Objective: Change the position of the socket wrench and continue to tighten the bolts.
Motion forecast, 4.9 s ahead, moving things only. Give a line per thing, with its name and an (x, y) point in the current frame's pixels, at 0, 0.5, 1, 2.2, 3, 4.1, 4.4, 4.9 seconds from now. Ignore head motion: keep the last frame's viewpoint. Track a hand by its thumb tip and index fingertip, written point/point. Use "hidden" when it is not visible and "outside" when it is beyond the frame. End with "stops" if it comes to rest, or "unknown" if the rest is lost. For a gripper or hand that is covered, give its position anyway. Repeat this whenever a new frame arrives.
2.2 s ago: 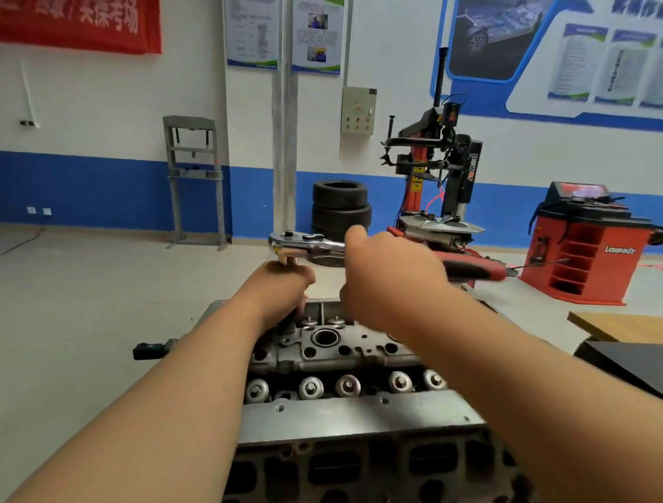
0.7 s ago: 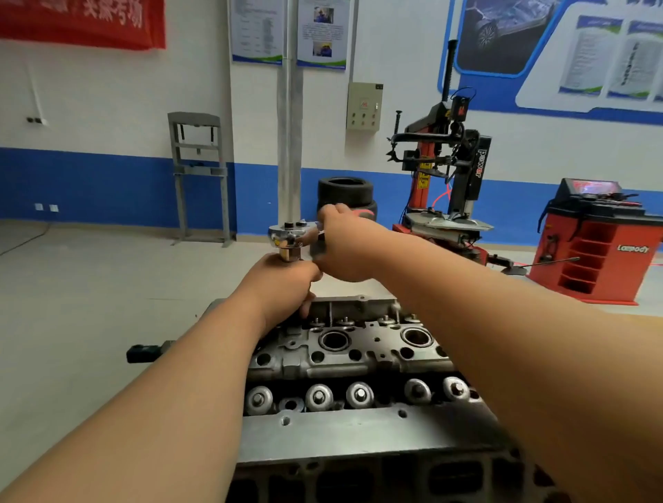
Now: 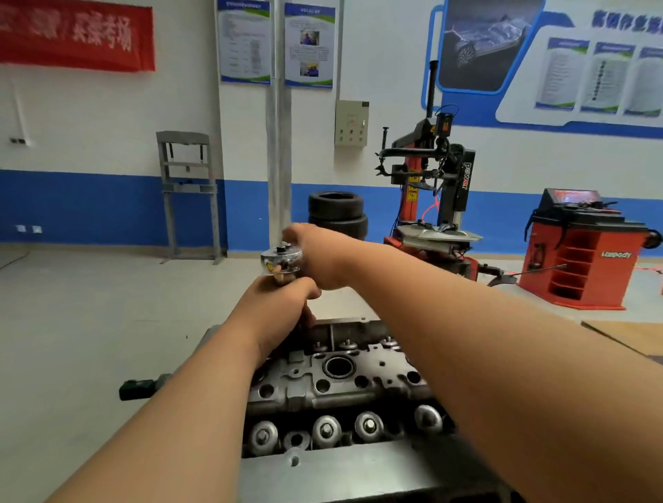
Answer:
red-handled ratchet socket wrench: (288, 255) (398, 288) (283, 256) (336, 249) (281, 252) (336, 251) (391, 296) (281, 254)
left hand: (317, 288)/(321, 310) (304, 293)/(311, 318) (311, 289)/(312, 323) (315, 289)/(315, 320) (306, 293)/(312, 322) (308, 295)/(312, 322) (307, 288)/(309, 307) (308, 297)/(312, 322)
right hand: (292, 274)/(286, 246) (388, 359)/(369, 256) (291, 271)/(278, 238) (351, 268)/(344, 238) (301, 279)/(269, 241) (345, 270)/(341, 252) (355, 356)/(345, 255) (275, 281)/(262, 243)

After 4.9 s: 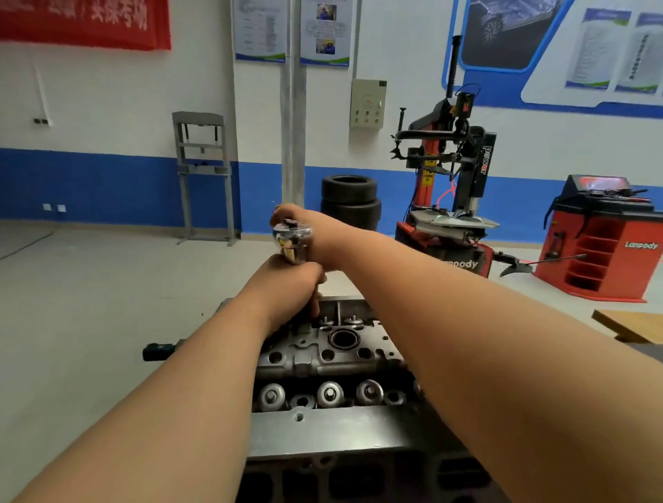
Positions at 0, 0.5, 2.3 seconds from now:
red-handled ratchet socket wrench: (292, 232) (380, 269) (391, 288)
right hand: (285, 258)/(273, 221) (393, 291)/(365, 243) (352, 284)/(320, 261)

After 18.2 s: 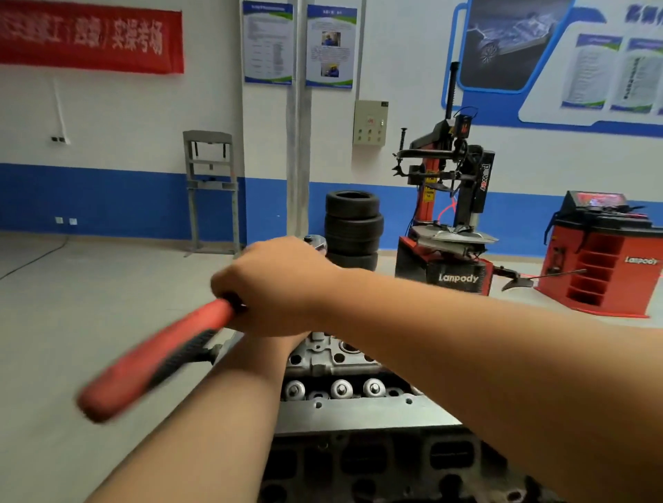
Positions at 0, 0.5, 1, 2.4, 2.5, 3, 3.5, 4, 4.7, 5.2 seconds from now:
red-handled ratchet socket wrench: (236, 303) (405, 260) (408, 258) (429, 263) (430, 259) (615, 251) outside outside outside outside
right hand: (201, 305)/(230, 303) (382, 233)/(350, 246) (398, 230)/(370, 235) (382, 212)/(359, 212) (376, 210)/(356, 211) (480, 203)/(451, 226) (564, 236)/(563, 256) (595, 263)/(551, 275) outside outside

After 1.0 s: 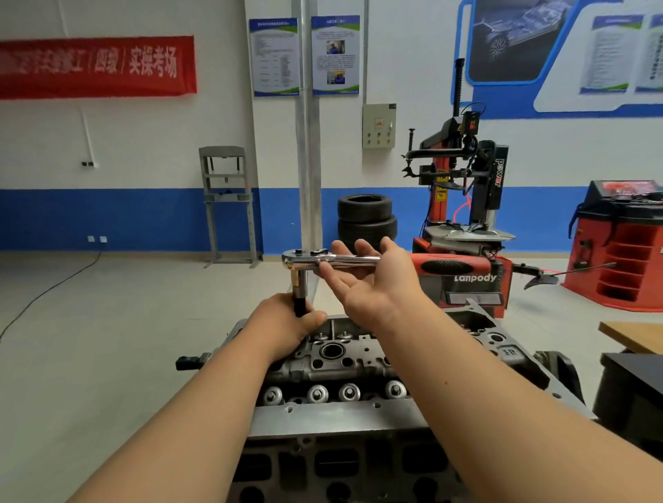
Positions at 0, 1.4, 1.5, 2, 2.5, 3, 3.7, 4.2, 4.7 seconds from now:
red-handled ratchet socket wrench: (388, 263) (407, 268) (405, 264) (574, 250) outside outside outside outside (567, 279)
left hand: (324, 311)/(315, 323) (320, 327)/(313, 331) (317, 324)/(312, 326) (372, 292)/(385, 316) (372, 303)/(372, 331) (389, 304)/(391, 322) (535, 273)/(563, 304) (539, 276)/(554, 314) (581, 282)/(575, 320)
right hand: (375, 237)/(347, 243) (359, 220)/(338, 221) (351, 218)/(330, 221) (439, 209)/(412, 232) (533, 236)/(524, 257) (568, 262)/(523, 275) outside/(645, 315) outside (557, 278)/(556, 283)

